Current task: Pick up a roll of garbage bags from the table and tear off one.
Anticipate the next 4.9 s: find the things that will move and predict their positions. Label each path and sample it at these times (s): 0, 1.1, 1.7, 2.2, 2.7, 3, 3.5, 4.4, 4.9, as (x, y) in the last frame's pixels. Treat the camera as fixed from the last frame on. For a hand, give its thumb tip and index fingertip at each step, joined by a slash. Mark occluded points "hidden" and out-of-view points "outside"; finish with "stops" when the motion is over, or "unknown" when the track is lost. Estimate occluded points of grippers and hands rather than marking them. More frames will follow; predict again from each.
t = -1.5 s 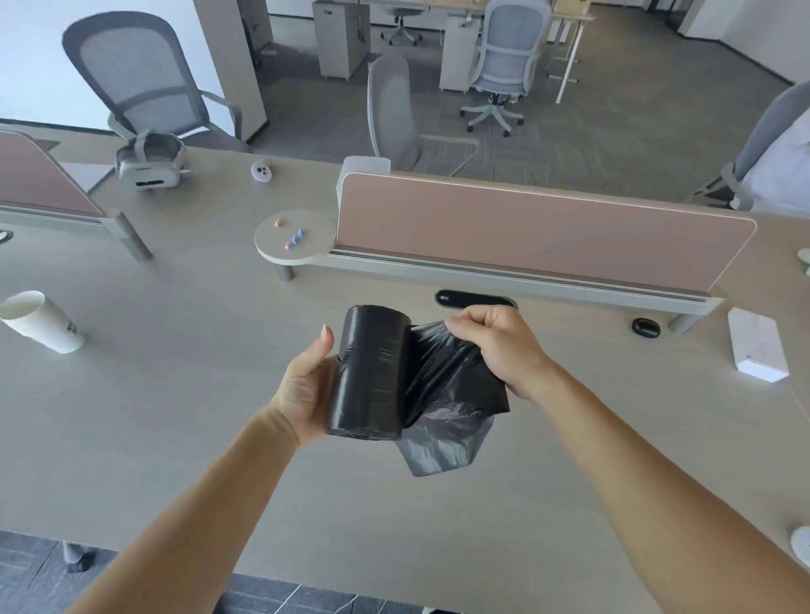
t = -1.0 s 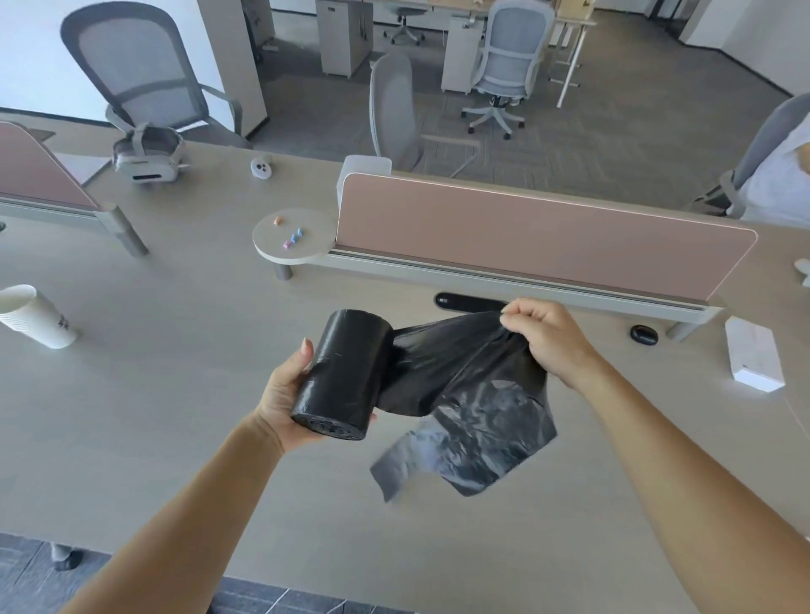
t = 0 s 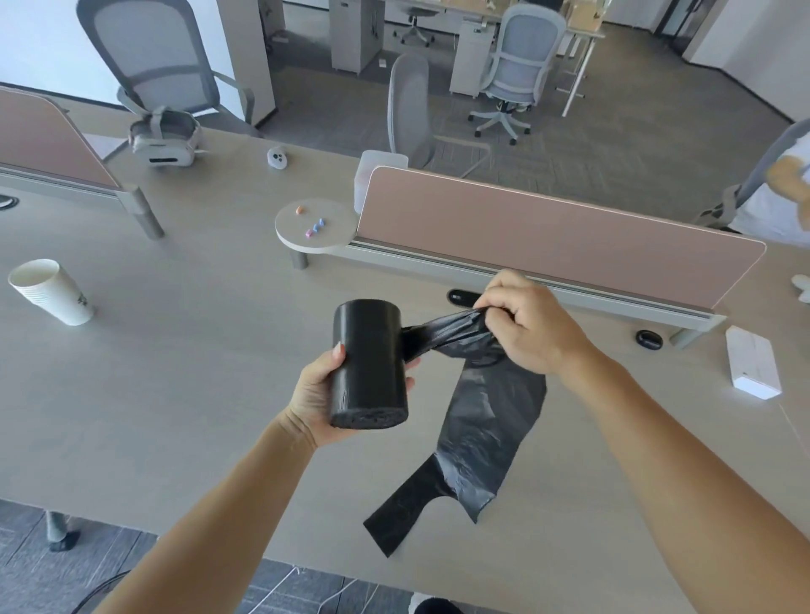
roll of black garbage bags: (368, 363) (356, 378) (333, 377) (308, 378) (357, 345) (364, 333) (345, 324) (381, 318) (369, 314)
single black garbage bag: (487, 418) (455, 482) (462, 482) (406, 495) (464, 443) (470, 431) (471, 429) (458, 439) (463, 397)
left hand: (362, 344)/(402, 334) (349, 354)/(389, 352) (327, 350)/(373, 347) (293, 354)/(353, 348) (353, 330)/(398, 328) (360, 318)/(392, 310) (335, 301)/(373, 294) (372, 295)/(411, 295) (351, 285)/(409, 286)
right hand: (489, 305)/(473, 318) (414, 379)/(412, 376) (413, 376)/(409, 359) (393, 370)/(363, 426) (385, 312)/(398, 351) (408, 315)/(409, 308) (414, 311)/(410, 299) (433, 316)/(449, 306) (472, 281)/(482, 285)

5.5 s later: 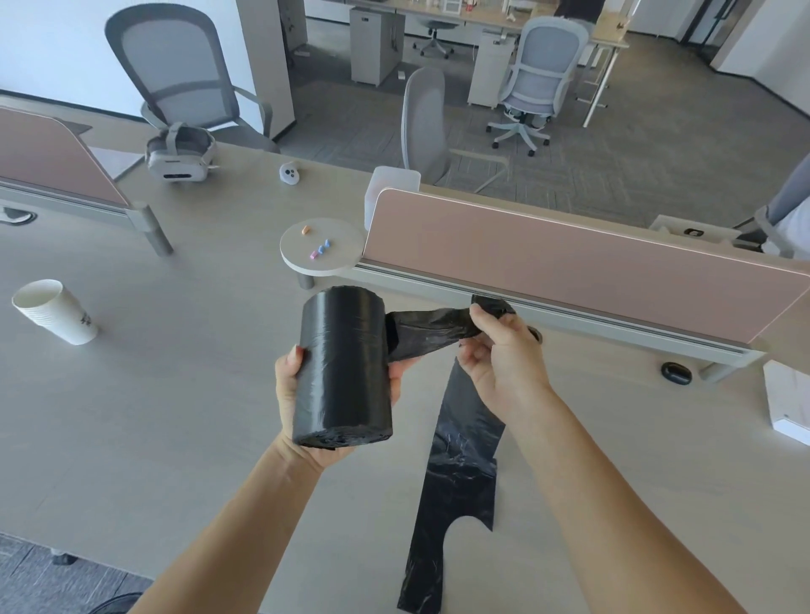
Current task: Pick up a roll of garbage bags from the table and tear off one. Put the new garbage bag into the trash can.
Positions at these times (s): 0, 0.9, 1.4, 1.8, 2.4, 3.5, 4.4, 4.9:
roll of black garbage bags: (343, 367) (336, 353) (315, 350) (304, 364) (383, 411) (399, 376) stops
single black garbage bag: (464, 443) (450, 453) (451, 437) (452, 439) (448, 449) (442, 446) (244, 477) (156, 551)
left hand: (327, 342)/(387, 329) (315, 328)/(368, 306) (302, 328)/(351, 319) (294, 344)/(344, 338) (400, 427)/(376, 380) (435, 410)/(426, 386) (167, 388)/(218, 389) (141, 603)/outside
right hand: (467, 307)/(489, 323) (409, 336)/(424, 317) (442, 340)/(443, 317) (474, 325)/(474, 300) (467, 346)/(457, 356) (447, 299)/(434, 308) (264, 477)/(269, 498) (168, 436)/(173, 443)

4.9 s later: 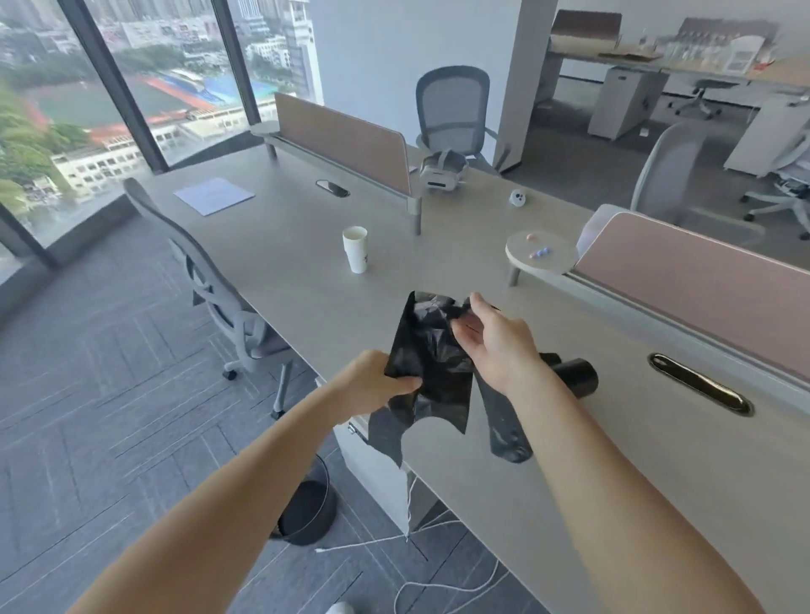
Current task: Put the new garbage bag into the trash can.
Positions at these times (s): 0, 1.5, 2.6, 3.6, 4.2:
single black garbage bag: (434, 358) (119, 441) (29, 477) (12, 478) (27, 505)
left hand: (418, 381)/(404, 392) (93, 407)/(86, 409) outside (24, 430)/(42, 407) (42, 464)/(37, 467)
right hand: (470, 294)/(462, 305) (213, 379)/(203, 377) (110, 435)/(124, 425) (8, 411)/(23, 432) (8, 452)/(33, 473)

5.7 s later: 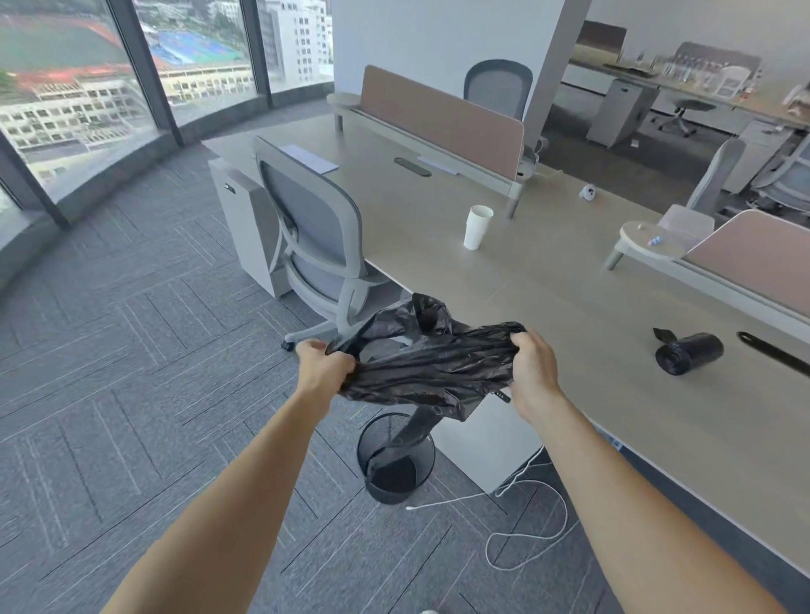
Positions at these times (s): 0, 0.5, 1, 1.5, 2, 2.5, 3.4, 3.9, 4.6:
single black garbage bag: (428, 367) (426, 382) (389, 401) (365, 434) (371, 412) (385, 417) (381, 419) (388, 435) (366, 446)
left hand: (351, 366)/(332, 351) (415, 355)/(421, 354) (341, 335)/(347, 344) (387, 384)/(396, 384) (386, 355)/(392, 359) (404, 374)/(402, 354) (354, 369)/(361, 371) (401, 397)/(387, 418) (358, 373)/(339, 382)
right hand: (509, 341)/(499, 338) (464, 346)/(497, 329) (479, 362)/(476, 369) (395, 363)/(385, 359) (402, 353)/(408, 362) (395, 347)/(401, 358) (412, 352)/(406, 358) (432, 334)/(441, 349) (418, 362)/(421, 388)

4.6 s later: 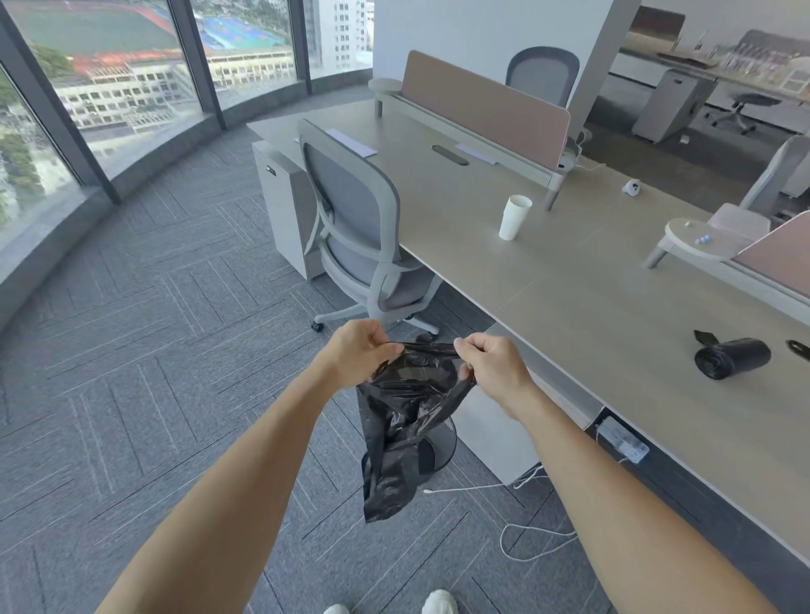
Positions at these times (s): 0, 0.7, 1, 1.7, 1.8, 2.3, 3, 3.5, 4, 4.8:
single black garbage bag: (402, 415) (412, 412) (415, 423) (431, 311) (418, 364) (434, 315) (419, 450) (457, 429) outside outside
left hand: (398, 347)/(380, 354) (419, 397)/(425, 331) (382, 381)/(366, 367) (355, 345)/(356, 303) (350, 399)/(347, 369) (356, 355)/(344, 324) (361, 472)/(351, 413) (333, 543)/(347, 495) outside (168, 596)/(215, 583)
right hand: (457, 340)/(459, 366) (445, 354)/(459, 363) (461, 380)/(476, 389) (485, 375)/(498, 309) (497, 426)/(495, 386) (501, 393)/(508, 360) (463, 476)/(508, 452) (531, 594)/(515, 546) outside outside

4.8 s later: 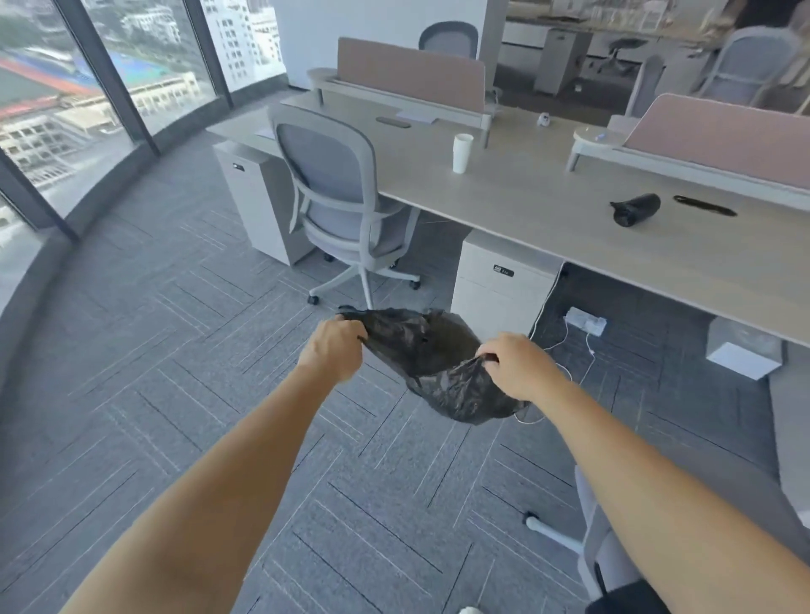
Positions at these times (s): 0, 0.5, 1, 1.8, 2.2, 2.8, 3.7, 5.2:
single black garbage bag: (437, 361) (390, 359) (424, 253) (396, 250) (391, 230) (410, 220) (415, 251) (430, 296)
left hand: (345, 337)/(364, 337) (341, 261)/(314, 251) (371, 167)/(374, 179) (388, 221)/(387, 209) (384, 199)/(407, 187) (379, 198)/(385, 201) (381, 216)/(384, 222) (420, 270)/(416, 273)
right hand: (486, 358)/(476, 358) (477, 304)/(467, 298) (502, 189)/(495, 189) (424, 218)/(413, 249) (397, 219)/(404, 229) (457, 206)/(457, 207) (467, 227)/(466, 234) (464, 296)/(463, 302)

